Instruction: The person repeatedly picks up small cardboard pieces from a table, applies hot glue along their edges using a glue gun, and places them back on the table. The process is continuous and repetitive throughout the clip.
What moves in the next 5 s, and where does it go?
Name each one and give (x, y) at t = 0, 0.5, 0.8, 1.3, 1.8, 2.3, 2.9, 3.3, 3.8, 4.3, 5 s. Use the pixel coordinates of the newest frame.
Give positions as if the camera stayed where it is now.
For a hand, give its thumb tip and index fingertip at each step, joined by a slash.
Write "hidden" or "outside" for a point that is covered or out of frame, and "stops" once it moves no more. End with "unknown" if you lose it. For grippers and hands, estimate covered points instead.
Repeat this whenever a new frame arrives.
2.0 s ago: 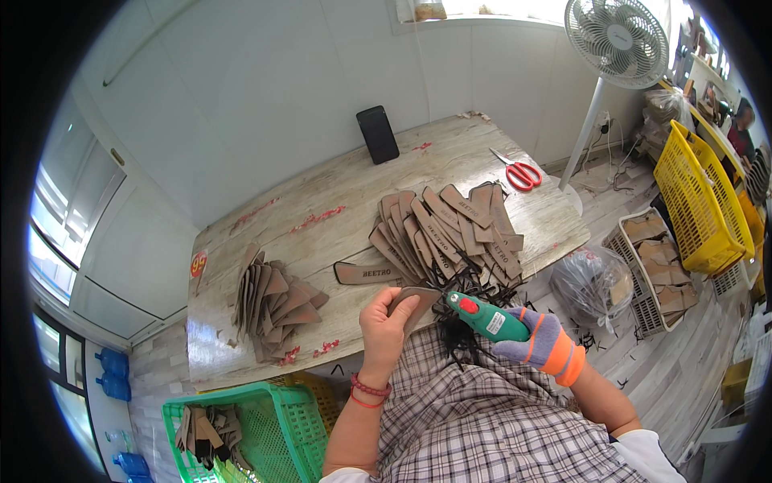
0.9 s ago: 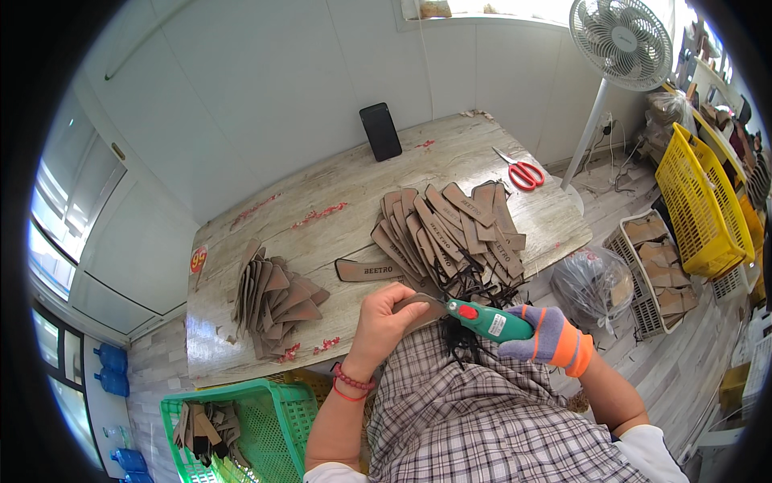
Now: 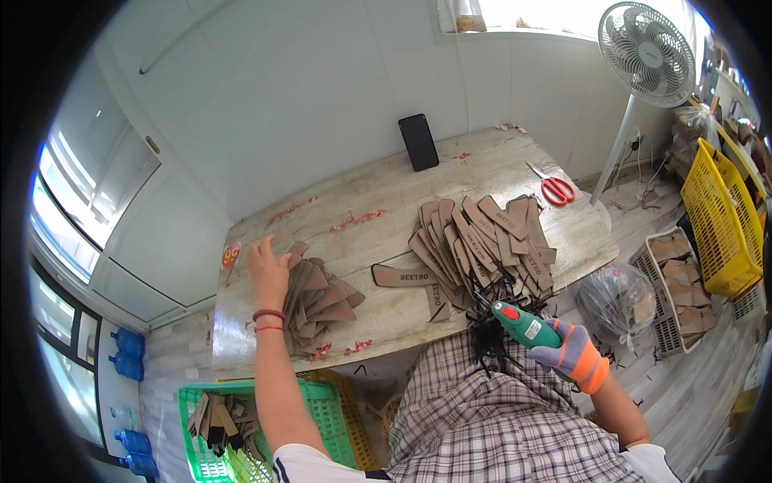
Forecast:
green handheld electric tool: (525, 326) (525, 324) (510, 312) (516, 308) (525, 304) (526, 309) (524, 323) (521, 330) (512, 318) (516, 325) (505, 330)
brown BEETRO piece: (403, 277) (414, 277) (425, 269) (474, 281) (495, 310) (466, 309) (453, 300) (456, 307) (459, 313) (417, 312) (417, 296)
left hand: (280, 251)/(271, 241) (397, 276)/(381, 274) (396, 263)/(393, 264) (453, 271)/(449, 274) (476, 288)/(475, 286) (459, 287)/(461, 282) (450, 295)/(447, 294) (457, 306)/(452, 302) (463, 302)/(461, 300) (432, 313)/(432, 311) (448, 305)/(448, 301)
right hand: (531, 355)/(532, 331) (529, 353)/(532, 334) (510, 344)/(520, 318) (513, 340)/(525, 314) (521, 334)/(530, 308) (525, 341)/(532, 316) (530, 354)/(534, 325) (528, 361)/(530, 328) (515, 349)/(523, 319) (517, 353)/(524, 331) (506, 361)/(519, 331)

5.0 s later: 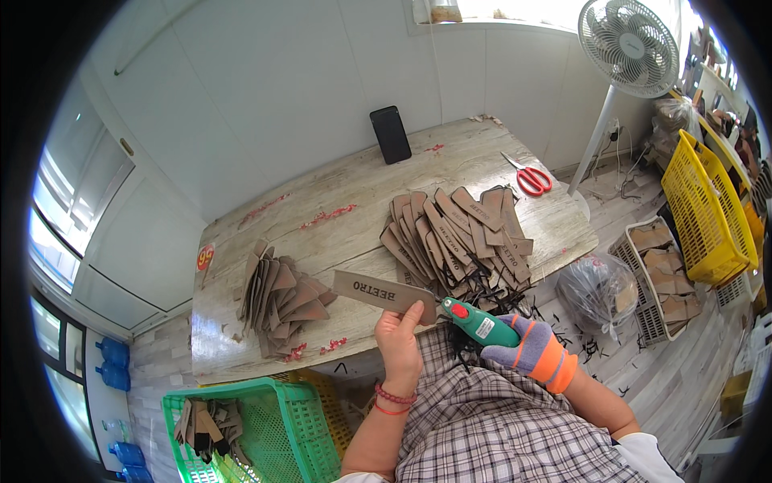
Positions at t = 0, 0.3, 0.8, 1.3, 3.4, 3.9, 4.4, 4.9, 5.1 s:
green handheld electric tool: (479, 325) (476, 324) (492, 317) (479, 310) (490, 318) (487, 325) (480, 327) (473, 329) (493, 319)
brown BEETRO piece: (385, 295) (388, 296) (255, 277) stops
brown BEETRO piece: hidden hidden hidden (383, 275) (412, 300) (421, 314) (416, 318) (416, 328) (315, 288)
left hand: (418, 302)/(418, 298) (424, 310)/(424, 304) (355, 245)/(355, 252) (366, 266)/(367, 268) (411, 295)/(407, 295) (425, 312)/(422, 307) (421, 319)/(414, 316) (422, 324)/(416, 322) (321, 274)/(316, 279)
right hand: (482, 357)/(494, 325) (480, 356)/(491, 324) (494, 347)/(502, 324) (480, 340)/(491, 317) (500, 351)/(502, 321) (497, 358)/(498, 324) (488, 358)/(491, 326) (484, 358)/(488, 325) (501, 350)/(502, 323)

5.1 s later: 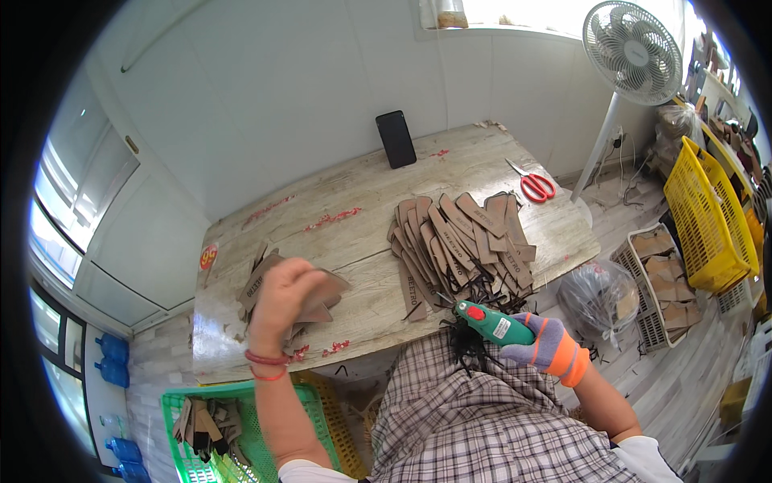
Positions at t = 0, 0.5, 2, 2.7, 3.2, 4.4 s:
green handheld electric tool: (495, 325) (497, 319) (498, 300) (503, 311) (500, 324) (485, 322)
brown BEETRO piece: (318, 292) (257, 270) stops
brown BEETRO piece: hidden (397, 243) (468, 302) (432, 303) (429, 309) (342, 325)
left hand: (324, 279)/(320, 284) (393, 239)/(390, 246) (453, 294)/(445, 288) (424, 288)/(426, 286) (423, 301)/(420, 299) (387, 271)/(374, 269)
right hand: (502, 355)/(504, 329) (499, 346)/(504, 327) (497, 332)/(504, 312) (507, 343)/(510, 318) (509, 354)/(512, 325) (488, 347)/(495, 328)

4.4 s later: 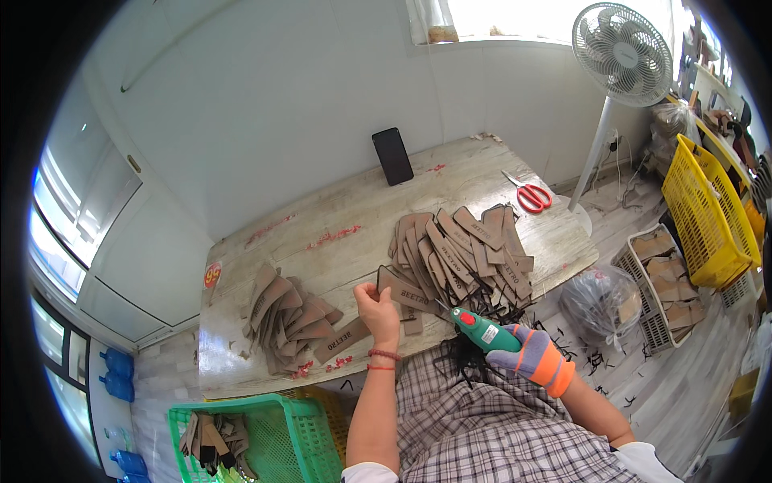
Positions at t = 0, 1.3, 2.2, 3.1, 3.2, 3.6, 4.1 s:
green handheld electric tool: (486, 333) (502, 311) (498, 332) (485, 330) (492, 324) (495, 331) (487, 339)
brown BEETRO piece: (409, 293) (462, 322) (425, 316) (430, 332) (415, 314) (405, 321) (405, 309)
left hand: (390, 285)/(377, 284) (442, 299)/(443, 294) (419, 307)/(419, 306) (441, 317)/(438, 316) (419, 290)/(415, 287) (417, 328)/(421, 327) (437, 319)/(437, 316)
right hand: (489, 358)/(496, 339) (501, 343)/(509, 319) (504, 365)/(508, 332) (493, 361)/(500, 327) (497, 353)/(501, 326) (497, 359)/(504, 337) (488, 367)/(499, 340)

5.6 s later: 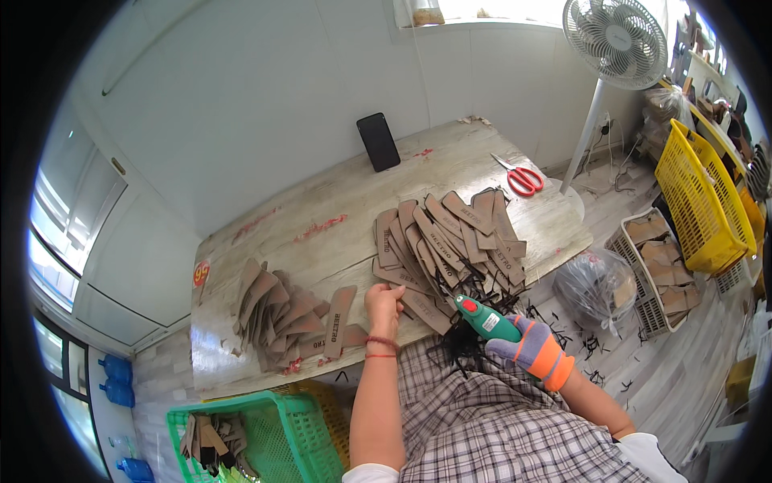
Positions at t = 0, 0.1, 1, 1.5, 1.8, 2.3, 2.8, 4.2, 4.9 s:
brown BEETRO piece: (422, 308) (420, 313) (424, 318) (446, 302) (460, 312) (440, 322) (422, 312) (327, 323) (327, 323)
brown BEETRO piece: hidden hidden hidden (404, 285) (404, 285) (404, 285) (404, 285) (404, 285) (425, 308)
left hand: (397, 283)/(393, 285) (399, 290)/(398, 292) (396, 301)/(394, 299) (427, 290)/(424, 291) (443, 299)/(441, 298) (428, 299)/(428, 292) (418, 302)/(416, 300) (381, 284)/(362, 278) (401, 290)/(402, 287)
right hand: (486, 349)/(494, 334) (487, 348)/(495, 334) (477, 358)/(487, 334) (491, 347)/(500, 325) (495, 341)/(502, 319) (497, 344)/(504, 320) (499, 355)/(505, 327) (495, 353)/(500, 330) (478, 349)/(488, 332)

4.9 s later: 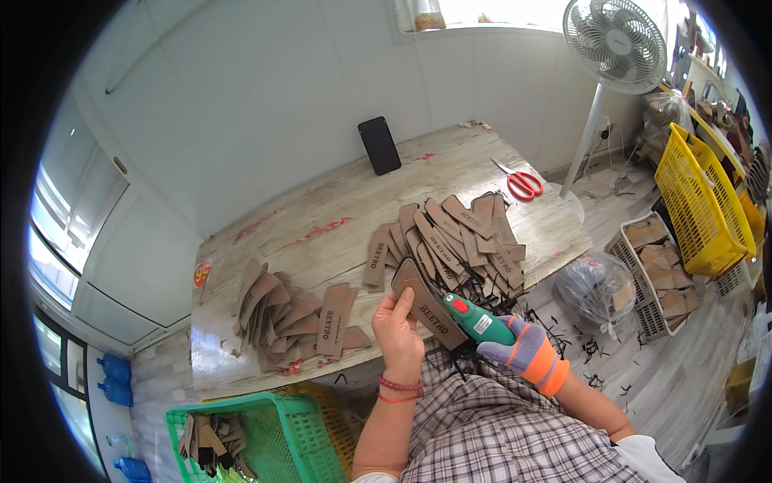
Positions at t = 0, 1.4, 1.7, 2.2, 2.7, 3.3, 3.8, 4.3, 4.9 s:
green handheld electric tool: (478, 321) (497, 320) (497, 329) (494, 336) (475, 336) (491, 325) (475, 311) (492, 302) (499, 302)
brown BEETRO piece: (428, 307) (424, 321) (419, 316) (420, 322) (423, 336) (332, 322) stops
brown BEETRO piece: (376, 255) (376, 255) (376, 255) (376, 255) (376, 255) (381, 242) (415, 292) (450, 283) (450, 312)
left hand: (404, 290)/(405, 287) (422, 304)/(425, 300) (416, 309)/(416, 310) (417, 317)/(412, 317) (424, 332)/(420, 329) (379, 242)/(371, 237) (396, 275)/(393, 272) (439, 278)/(434, 281) (442, 296)/(444, 290)
right hand: (479, 349)/(489, 333) (501, 353)/(505, 322) (504, 362)/(507, 329) (504, 367)/(506, 331) (487, 366)/(488, 332) (497, 353)/(501, 332) (475, 342)/(486, 322) (491, 334)/(500, 314) (498, 334)/(506, 312)

